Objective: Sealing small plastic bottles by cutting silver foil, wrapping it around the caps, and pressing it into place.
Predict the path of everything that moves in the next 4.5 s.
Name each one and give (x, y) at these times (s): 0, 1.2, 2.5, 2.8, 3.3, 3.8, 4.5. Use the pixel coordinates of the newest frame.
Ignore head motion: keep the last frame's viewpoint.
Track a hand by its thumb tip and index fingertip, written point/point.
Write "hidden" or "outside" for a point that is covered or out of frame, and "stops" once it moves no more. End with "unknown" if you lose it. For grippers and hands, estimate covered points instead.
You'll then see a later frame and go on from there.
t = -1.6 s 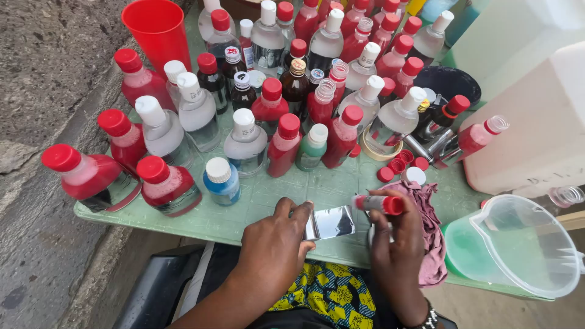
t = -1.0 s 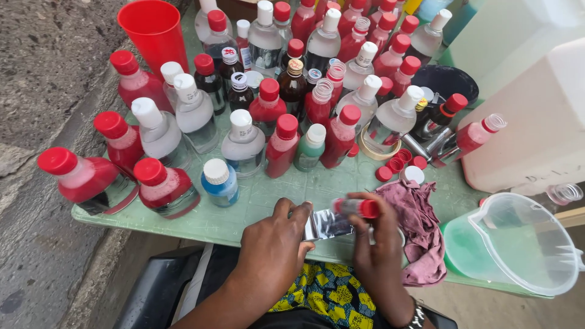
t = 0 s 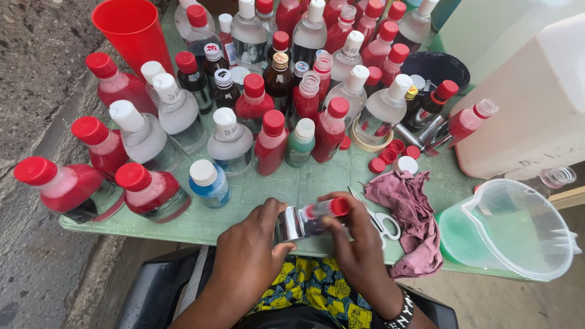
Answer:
red and white glue stick: (326, 208) (374, 197) (374, 206) (347, 211) (363, 199) (374, 192) (349, 202)
right hand: (327, 220)/(327, 199) (371, 207)/(382, 186) (370, 216)/(381, 193) (347, 219)/(356, 195) (360, 208)/(368, 187) (370, 200)/(382, 180) (345, 207)/(357, 195)

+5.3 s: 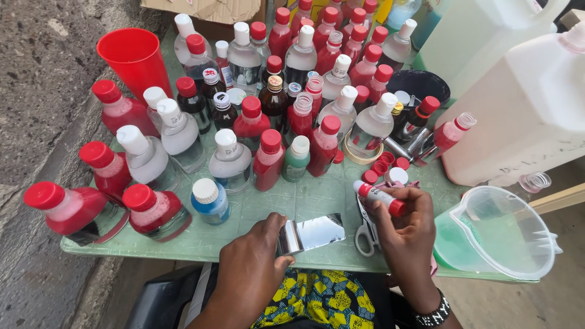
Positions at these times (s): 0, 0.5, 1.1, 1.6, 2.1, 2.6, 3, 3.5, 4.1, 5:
silver foil roll: (290, 238) (290, 237) (290, 230) (279, 195) (274, 193) (276, 195) stops
red and white glue stick: (379, 198) (352, 174) stops
white-handled scissors: (366, 228) (366, 228) (366, 228) (367, 230) (360, 241) (353, 236) (343, 234) (319, 231) (318, 230) (310, 229)
left hand: (291, 264)/(282, 224) (294, 265)/(283, 224) (254, 242)/(299, 210) (255, 228)/(278, 187) (293, 264)/(293, 254) (301, 264)/(292, 272) (298, 266)/(292, 273) (293, 270)/(289, 277) stops
right hand: (378, 202)/(395, 196) (373, 189)/(372, 185) (365, 237)/(368, 226) (367, 246)/(381, 229) (369, 254)/(360, 238) (357, 251)/(353, 223) (345, 255)/(350, 224) (322, 249)/(319, 223) (324, 241)/(317, 221) (314, 244)/(308, 219)

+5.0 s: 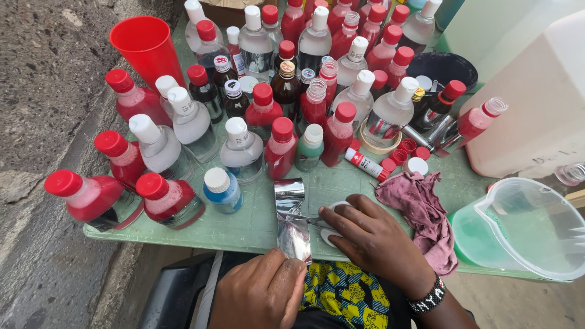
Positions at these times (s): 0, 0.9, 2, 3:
cut piece of silver foil: (294, 239) (309, 264) (318, 259) (322, 234)
white-handled scissors: (322, 221) (364, 203) (374, 203) (374, 203)
left hand: (303, 263)/(296, 271) (303, 269)/(300, 279) (305, 264)/(305, 266) (305, 244)/(306, 246)
right hand: (326, 236)/(320, 211) (368, 216)/(377, 209) (332, 263)/(336, 257) (339, 239)/(343, 236)

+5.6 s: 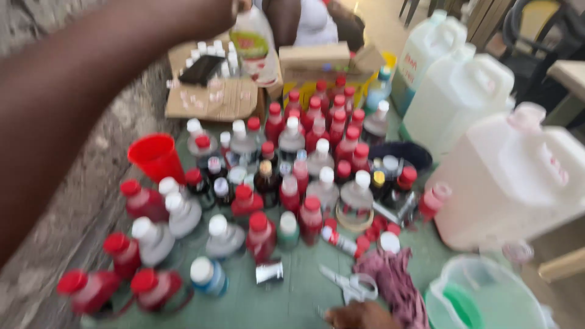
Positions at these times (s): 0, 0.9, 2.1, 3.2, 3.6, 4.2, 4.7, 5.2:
cut piece of silver foil: hidden (312, 321) outside (314, 295) (315, 294) (316, 290) (317, 292) (321, 296)
clear bottle with white cap: hidden (313, 283) (312, 290) (319, 273) stops
left hand: (230, 35)/(241, 24) (328, 276)/(307, 259) (315, 282)/(332, 239) (309, 301)/(298, 300) (307, 298)/(294, 298) (302, 291)/(302, 271) (301, 295)/(302, 273) (318, 300)/(312, 279)

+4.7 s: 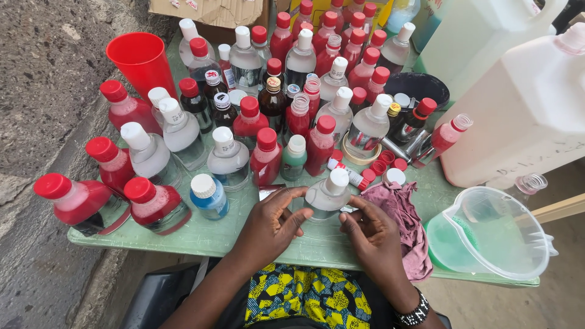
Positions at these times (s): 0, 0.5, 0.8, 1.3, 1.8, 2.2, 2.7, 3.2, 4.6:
cut piece of silver foil: (324, 212) (329, 215) (341, 224) (345, 237) (337, 229) (337, 228) (340, 233) (348, 246) (316, 240)
clear bottle with white cap: (327, 196) (331, 195) (341, 203) (344, 216) (335, 207) (333, 208) (338, 212) (348, 223) (314, 219)
left hand: (310, 212)/(311, 193) (327, 217)/(319, 200) (344, 230)/(336, 219) (345, 238)/(338, 226) (332, 228)/(327, 225) (329, 228)/(323, 231) (334, 232)/(328, 232) (323, 234)/(329, 246) (286, 216)/(299, 231)
right hand: (342, 217)/(345, 197) (354, 207)/(344, 198) (342, 229)/(336, 213) (373, 220)/(343, 220) (367, 227)/(345, 218) (365, 228)/(342, 224) (383, 223)/(346, 218) (377, 227)/(351, 227) (340, 234)/(321, 216)

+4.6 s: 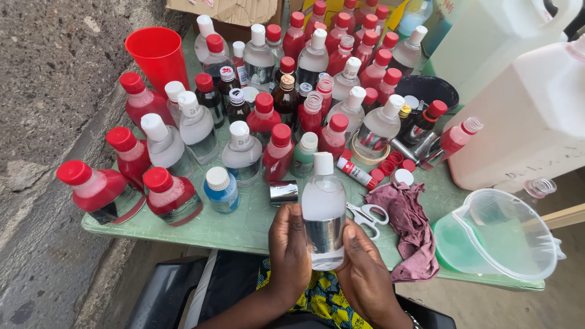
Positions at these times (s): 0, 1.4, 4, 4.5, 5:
silver foil roll: (283, 193) (288, 191) (293, 193) (305, 213) (302, 220)
cut piece of silver foil: (324, 234) (316, 190) (444, 173) stops
clear bottle with white cap: (324, 213) (322, 172) (462, 162) stops
left hand: (297, 208)/(308, 224) (295, 206)/(295, 179) (289, 206)/(299, 183) (303, 228)/(305, 198) (306, 227)/(303, 199)
right hand: (349, 229)/(330, 211) (317, 194)/(330, 166) unknown

